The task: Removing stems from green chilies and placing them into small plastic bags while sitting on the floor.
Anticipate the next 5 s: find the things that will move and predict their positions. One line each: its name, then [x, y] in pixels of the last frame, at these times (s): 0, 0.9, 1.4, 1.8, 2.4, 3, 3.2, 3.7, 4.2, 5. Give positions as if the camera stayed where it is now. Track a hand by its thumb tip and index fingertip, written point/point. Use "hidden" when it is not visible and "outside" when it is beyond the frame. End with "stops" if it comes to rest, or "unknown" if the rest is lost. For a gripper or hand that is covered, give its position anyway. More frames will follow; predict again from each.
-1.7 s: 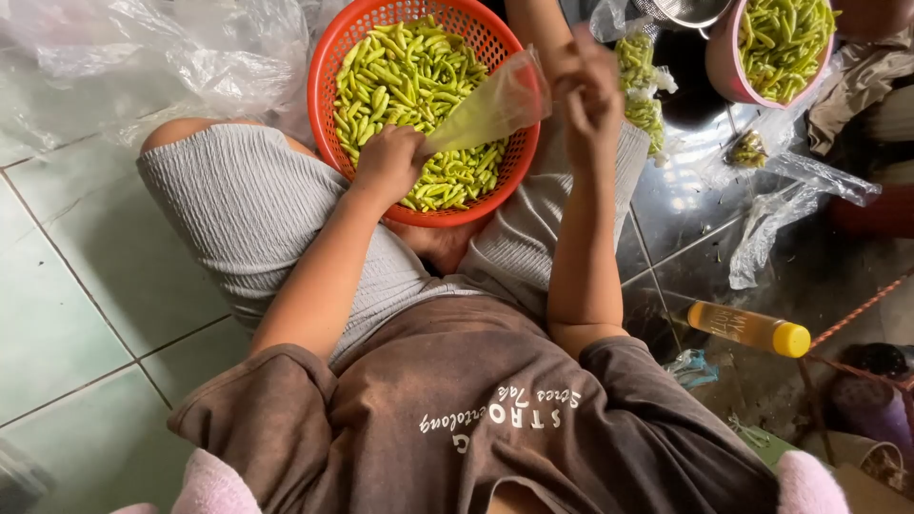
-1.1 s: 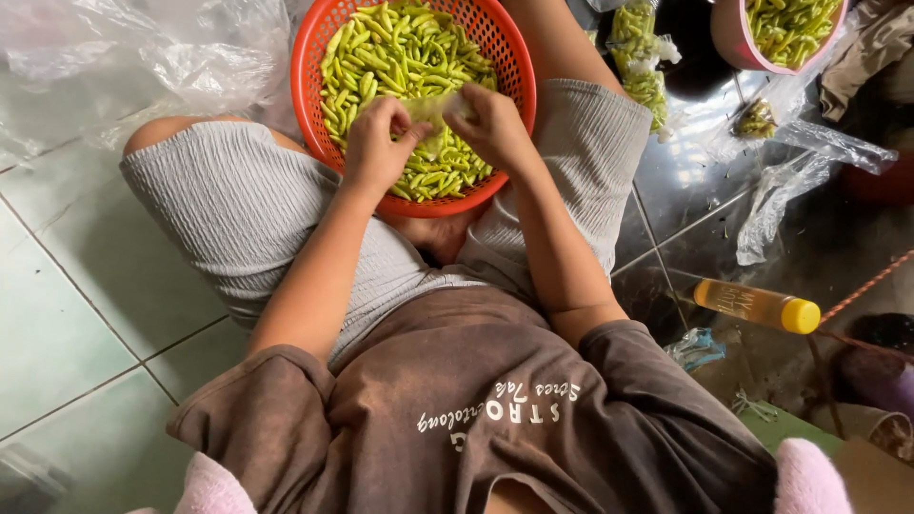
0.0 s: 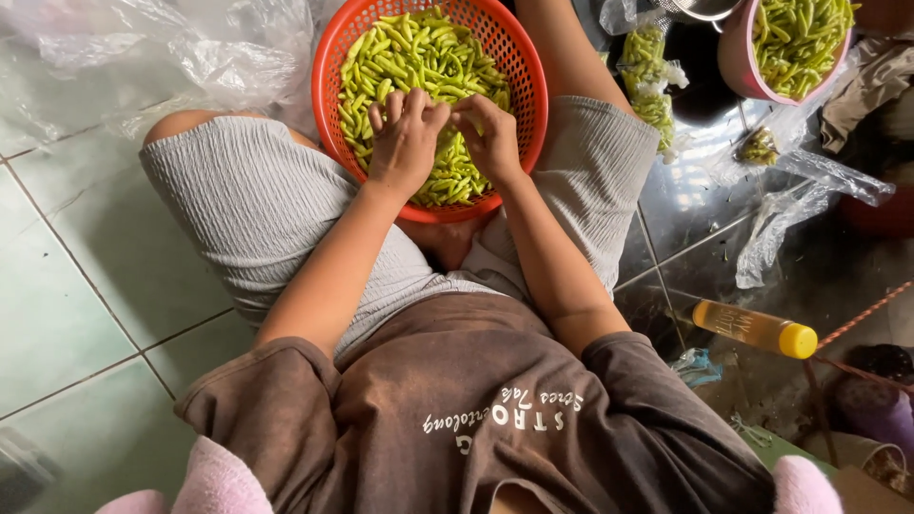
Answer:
small clear bag of green chilies: [444, 131] [446, 137] [440, 134] [432, 138] [457, 131] [449, 144] [450, 146] [697, 44] [720, 84] [720, 84]
left hand: [437, 122]/[439, 116] [430, 129]/[441, 113] [427, 122]/[433, 101] [411, 117]/[415, 103] [436, 115]/[434, 116] [440, 121]/[442, 117] [433, 120]/[432, 114] [237, 69]/[155, 7] [422, 120]/[421, 112] [459, 141]/[428, 93]
right hand: [456, 121]/[456, 115] [441, 103]/[431, 105] [438, 120]/[440, 108] [431, 137]/[422, 126] [478, 99]/[472, 105] [445, 109]/[431, 105] [434, 118]/[444, 126] [700, 81]/[711, 67] [491, 101]/[445, 83] [488, 112]/[484, 74]

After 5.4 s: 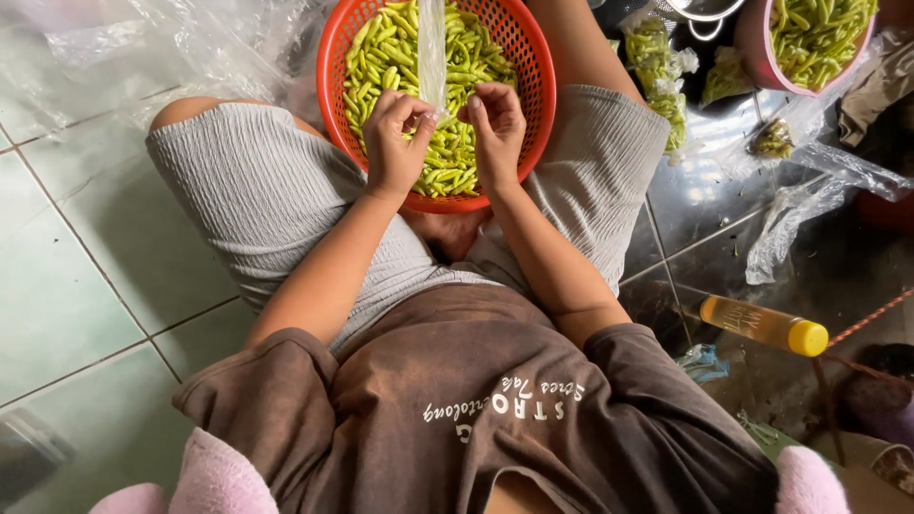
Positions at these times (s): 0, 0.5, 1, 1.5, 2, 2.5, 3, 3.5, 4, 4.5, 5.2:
small clear plastic bag: [431, 60] [433, 64] [418, 64] [418, 71] [432, 74] [439, 109] [440, 84] [435, 114] [435, 127] [438, 121] [410, 68]
left hand: [434, 118]/[429, 117] [430, 110]/[427, 120] [430, 106]/[423, 122] [413, 122]/[422, 105] [432, 123]/[434, 111] [424, 120]/[430, 106] [433, 130]/[424, 131] [414, 115]/[417, 95] [417, 119]/[432, 117] [451, 164]/[448, 163] [413, 104]/[415, 94]
right hand: [473, 101]/[476, 92] [442, 118]/[452, 110] [440, 137]/[444, 111] [437, 136]/[441, 113] [449, 132]/[453, 105] [441, 133]/[451, 110] [455, 122]/[464, 125] [443, 132]/[454, 105] [445, 131]/[436, 137] [450, 134]/[460, 125] [423, 133]/[444, 84]

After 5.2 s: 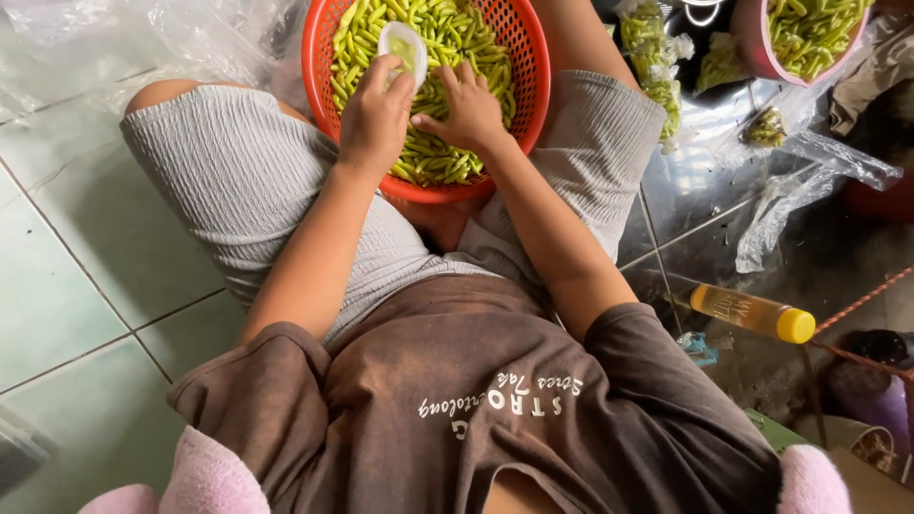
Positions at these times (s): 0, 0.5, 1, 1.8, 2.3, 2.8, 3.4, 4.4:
small clear plastic bag: [403, 54] [404, 57] [412, 70] [415, 78] [419, 80] [428, 81] [416, 63] [425, 83]
left hand: [406, 93]/[408, 82] [407, 95]/[412, 83] [410, 105]/[419, 98] [445, 109]/[437, 81] [445, 120]/[441, 125] [434, 108]/[442, 102] [426, 83]/[420, 85] [444, 115]/[435, 88]
right hand: [416, 122]/[437, 71] [432, 139]/[429, 93] [467, 115]/[470, 84] [449, 106]/[440, 63] [440, 70]/[434, 47] [463, 59]/[466, 55] [455, 152]/[440, 113] [454, 104]/[442, 54]

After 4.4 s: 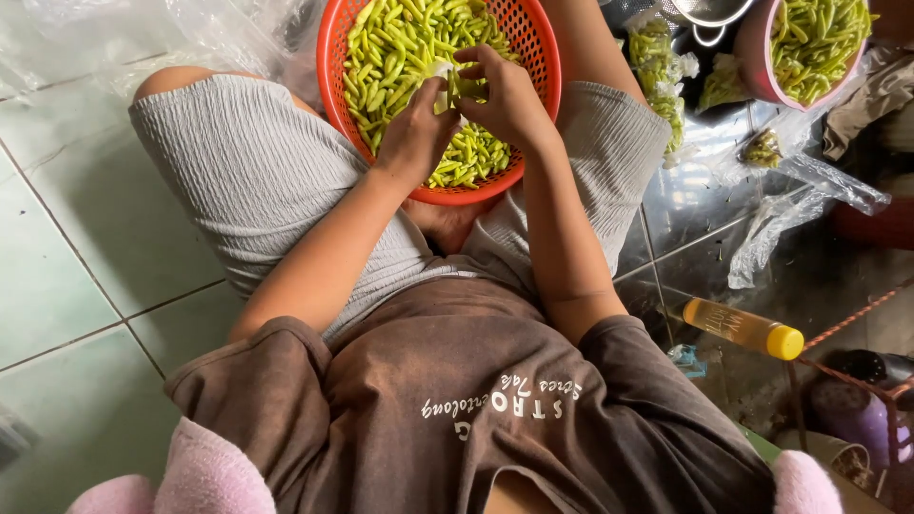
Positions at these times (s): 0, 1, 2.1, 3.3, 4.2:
small clear plastic bag: [440, 83] [449, 93] [438, 64] [448, 76] [448, 83]
left hand: [456, 116]/[449, 89] [459, 120]/[452, 131] [441, 93]/[439, 94] [440, 100]/[446, 100] [446, 110]/[445, 112]
right hand: [466, 106]/[459, 56] [463, 89]/[471, 56] [445, 138]/[440, 110] [501, 77]/[505, 55] [477, 66]/[480, 55]

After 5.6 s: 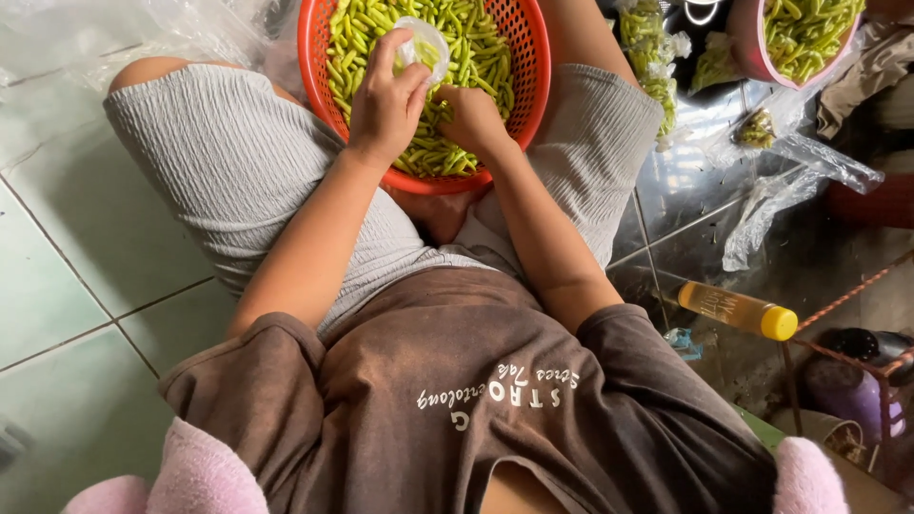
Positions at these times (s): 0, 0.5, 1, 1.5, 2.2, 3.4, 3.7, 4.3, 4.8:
small clear plastic bag: [421, 51] [436, 64] [427, 57] [431, 64] [446, 42] [428, 44] [429, 47] [434, 50] [421, 36]
handful of green chilies: [443, 111] [501, 54] [440, 55] hidden hidden hidden hidden hidden hidden
handful of green chilies: hidden hidden hidden hidden hidden [484, 74] [458, 44] [460, 37] [419, 33]
left hand: [426, 81]/[425, 81] [436, 91]/[436, 94] [435, 83]/[438, 81] [444, 93]/[441, 92] [437, 55]/[434, 57] [429, 69]/[423, 69] [433, 72]/[431, 73] [437, 77]/[432, 82] [428, 54]/[417, 68]
right hand: [450, 126]/[441, 102] [483, 61]/[483, 43] [440, 73]/[432, 38] [460, 85]/[438, 47] [483, 37]/[478, 31] [471, 96]/[466, 70] [460, 64]/[447, 31] [451, 66]/[437, 13] [475, 61]/[460, 39]

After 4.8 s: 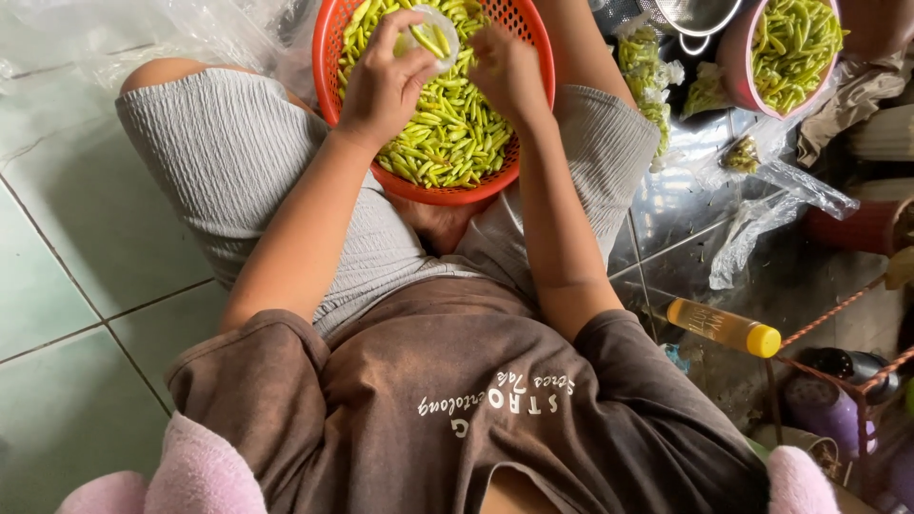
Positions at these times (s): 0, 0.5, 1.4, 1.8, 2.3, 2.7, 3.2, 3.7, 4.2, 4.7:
small clear plastic bag: [431, 41] [421, 33] [453, 45] [473, 92] [496, 91] [507, 116] [439, 162] [425, 104] [458, 155] [475, 153]
left hand: [438, 60]/[426, 73] [413, 38]/[406, 43] [441, 62]/[438, 67] [492, 101]/[471, 108] [516, 161]/outside [461, 157]/[467, 166] [424, 173]/[409, 171] [424, 91]/[439, 110] [442, 135]/[441, 129] [451, 160]/[466, 167]
right hand: [482, 68]/[469, 46] [430, 138]/[430, 105] [441, 100]/[485, 5] [430, 108]/[440, 75] [445, 93]/[446, 100] [609, 68]/[614, 60] [448, 179]/[452, 146] [429, 170]/[440, 165] [457, 134]/[455, 132] [467, 155]/[455, 145]

